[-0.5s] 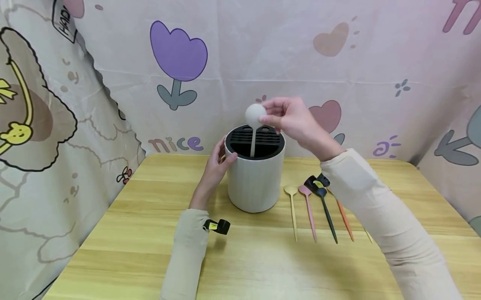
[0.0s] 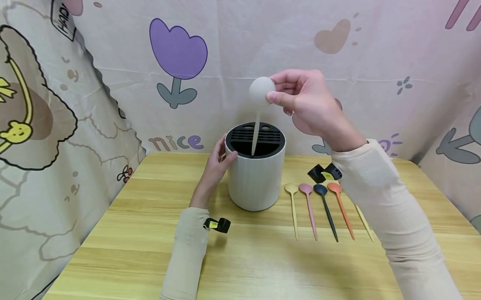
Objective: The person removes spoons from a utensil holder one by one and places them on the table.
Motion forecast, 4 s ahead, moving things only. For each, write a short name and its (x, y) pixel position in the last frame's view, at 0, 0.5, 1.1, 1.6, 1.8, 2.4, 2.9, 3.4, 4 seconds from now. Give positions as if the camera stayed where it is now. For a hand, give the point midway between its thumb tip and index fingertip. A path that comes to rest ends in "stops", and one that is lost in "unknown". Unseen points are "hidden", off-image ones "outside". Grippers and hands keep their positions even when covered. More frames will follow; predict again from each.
white plastic spoon: (258, 116) (268, 124) (286, 152) (296, 173) (298, 178) (316, 189) (341, 203) (366, 207) (375, 209)
right hand: (260, 90) (269, 99) (281, 125) (288, 142) (292, 147) (308, 163) (331, 177) (356, 185) (364, 188)

